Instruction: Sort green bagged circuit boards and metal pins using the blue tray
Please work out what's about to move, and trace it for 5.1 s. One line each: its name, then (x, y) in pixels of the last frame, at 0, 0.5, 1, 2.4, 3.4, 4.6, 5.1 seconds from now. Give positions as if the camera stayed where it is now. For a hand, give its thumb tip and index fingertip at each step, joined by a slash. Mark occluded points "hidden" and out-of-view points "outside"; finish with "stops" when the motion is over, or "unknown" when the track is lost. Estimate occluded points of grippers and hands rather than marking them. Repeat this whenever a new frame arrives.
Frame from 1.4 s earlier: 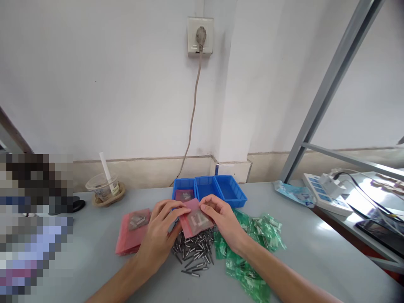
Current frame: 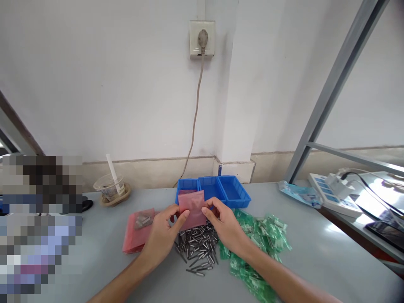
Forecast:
pink bag with small metal parts: (192, 210) (195, 209) (195, 207) (194, 209) (199, 215) (195, 215) (194, 205)
left hand: (187, 211)/(184, 221) (186, 213)/(188, 216) (181, 217)/(191, 211) (180, 218)/(193, 205) (187, 219)/(194, 215) (185, 216)/(189, 219) (184, 216)/(192, 207)
right hand: (204, 207)/(206, 214) (204, 204)/(208, 211) (208, 203)/(206, 205) (207, 203)/(205, 206) (208, 202)/(206, 206) (204, 205)/(207, 205) (207, 203)/(204, 202)

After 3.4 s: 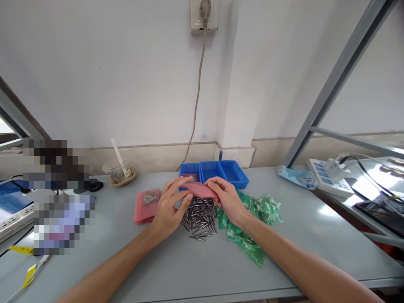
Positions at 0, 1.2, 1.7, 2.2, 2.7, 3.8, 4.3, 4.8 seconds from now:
pink bag with small metal parts: (201, 190) (198, 191) (197, 182) (193, 174) (195, 178) (190, 178) stops
pink bag with small metal parts: (148, 204) (148, 204) (148, 204) (148, 204) (148, 204) (147, 203) (147, 198) (191, 207)
left hand: (191, 195)/(197, 193) (189, 192)/(192, 196) (187, 194)/(194, 186) (185, 177)/(189, 173) (195, 179)/(192, 184) (156, 193)/(148, 196) (154, 188)/(154, 185) (193, 191)/(192, 181)
right hand: (209, 181)/(207, 185) (206, 184)/(208, 185) (209, 182)/(206, 182) (213, 179)/(213, 177) (211, 181)/(211, 180) (208, 183)/(208, 183) (208, 184)/(207, 184) (199, 196)/(200, 192)

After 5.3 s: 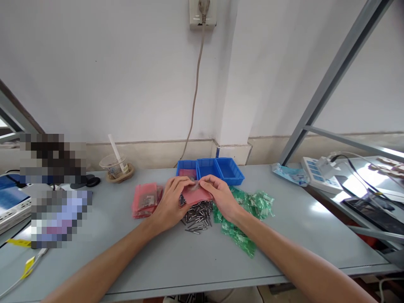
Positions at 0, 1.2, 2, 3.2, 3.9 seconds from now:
pink bag with small metal parts: (196, 193) (192, 185) (192, 178) (192, 181) (193, 182)
left hand: (189, 197)/(195, 184) (190, 189)/(190, 191) (190, 187)/(190, 187) (189, 190)/(184, 177) (189, 192)/(189, 193)
right hand: (202, 180)/(201, 184) (195, 190)/(192, 187) (200, 186)/(201, 190) (198, 187)/(198, 188) (199, 190)/(194, 186)

